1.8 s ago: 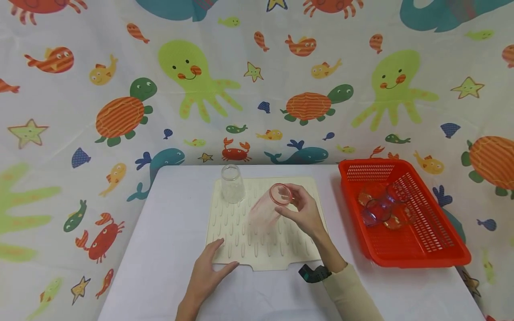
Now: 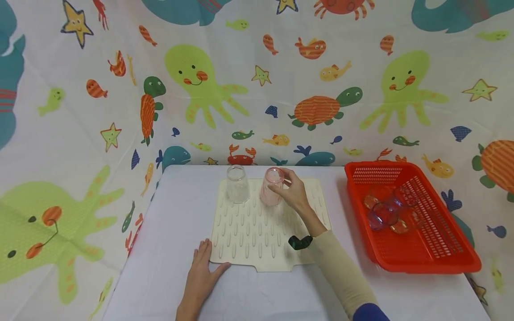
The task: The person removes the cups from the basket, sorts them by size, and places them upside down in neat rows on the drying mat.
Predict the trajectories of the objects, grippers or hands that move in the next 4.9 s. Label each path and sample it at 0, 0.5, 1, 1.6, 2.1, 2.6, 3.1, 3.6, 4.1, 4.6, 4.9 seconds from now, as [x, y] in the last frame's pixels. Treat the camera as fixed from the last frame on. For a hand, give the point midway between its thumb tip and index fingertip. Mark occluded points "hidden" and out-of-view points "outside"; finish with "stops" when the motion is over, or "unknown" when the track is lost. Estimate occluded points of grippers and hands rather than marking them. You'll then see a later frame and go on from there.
right hand: [270, 177] [268, 175] [270, 175] [281, 170] [293, 166] [312, 168] [334, 176] [359, 188] [378, 200] [384, 210] [381, 212]

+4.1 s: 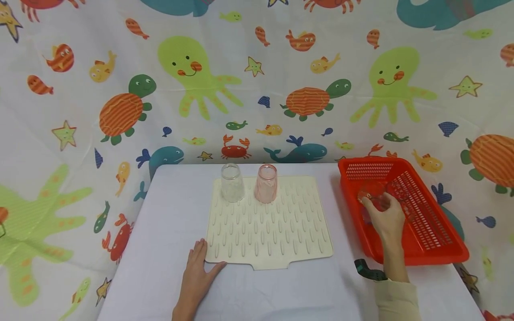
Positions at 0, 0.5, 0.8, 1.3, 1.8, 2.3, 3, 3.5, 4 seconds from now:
short blue transparent cup: [374, 210] [376, 210] [376, 209] [373, 209] [372, 210] [373, 207] [381, 199] [374, 193] [352, 190]
right hand: [372, 196] [378, 205] [374, 207] [371, 211] [370, 214] [373, 210] [381, 197] [373, 191] [351, 191]

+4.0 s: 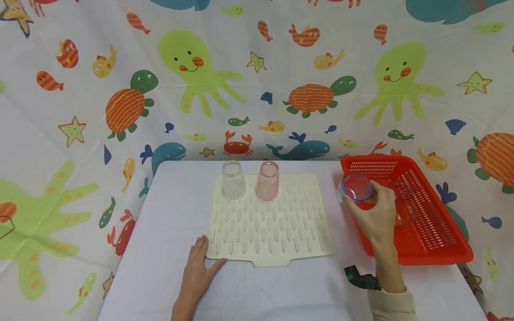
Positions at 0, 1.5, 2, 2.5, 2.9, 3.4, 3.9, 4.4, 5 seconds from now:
short blue transparent cup: [355, 190] [299, 213] [287, 220] [279, 226] [274, 233] [270, 240] [268, 239] [265, 237] [261, 240]
left hand: [210, 251] [211, 247] [227, 241] [248, 238] [260, 239] [264, 241] [263, 241] [260, 239] [248, 243]
right hand: [354, 191] [295, 215] [285, 223] [276, 229] [271, 236] [267, 242] [266, 241] [260, 244] [264, 245]

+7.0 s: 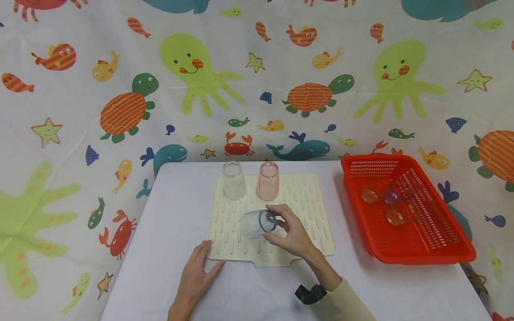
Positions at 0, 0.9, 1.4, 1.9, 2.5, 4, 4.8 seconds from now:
short blue transparent cup: [259, 224] [244, 209] [236, 208] stops
right hand: [260, 222] [240, 208] [233, 205] [231, 204] [232, 204] [249, 189] [274, 180]

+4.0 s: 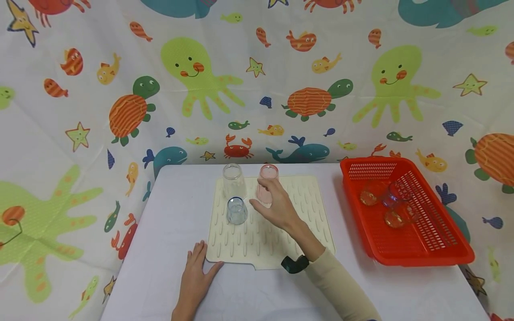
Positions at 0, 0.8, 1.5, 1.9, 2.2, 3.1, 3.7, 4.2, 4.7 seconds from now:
right hand: [250, 191] [275, 183] [314, 164] [342, 162] [362, 164] [401, 184] [397, 203] [396, 213] [396, 217]

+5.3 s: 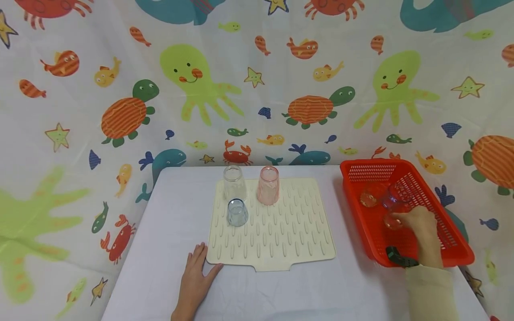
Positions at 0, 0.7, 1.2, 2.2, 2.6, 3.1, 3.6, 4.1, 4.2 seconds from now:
yellow-green transparent cup: [398, 218] [400, 205] [399, 199] [379, 195] [365, 195] [342, 202] [320, 212] [304, 221] [300, 222]
right hand: [395, 219] [402, 207] [399, 197] [377, 191] [364, 193] [338, 204] [316, 214] [299, 222] [296, 223]

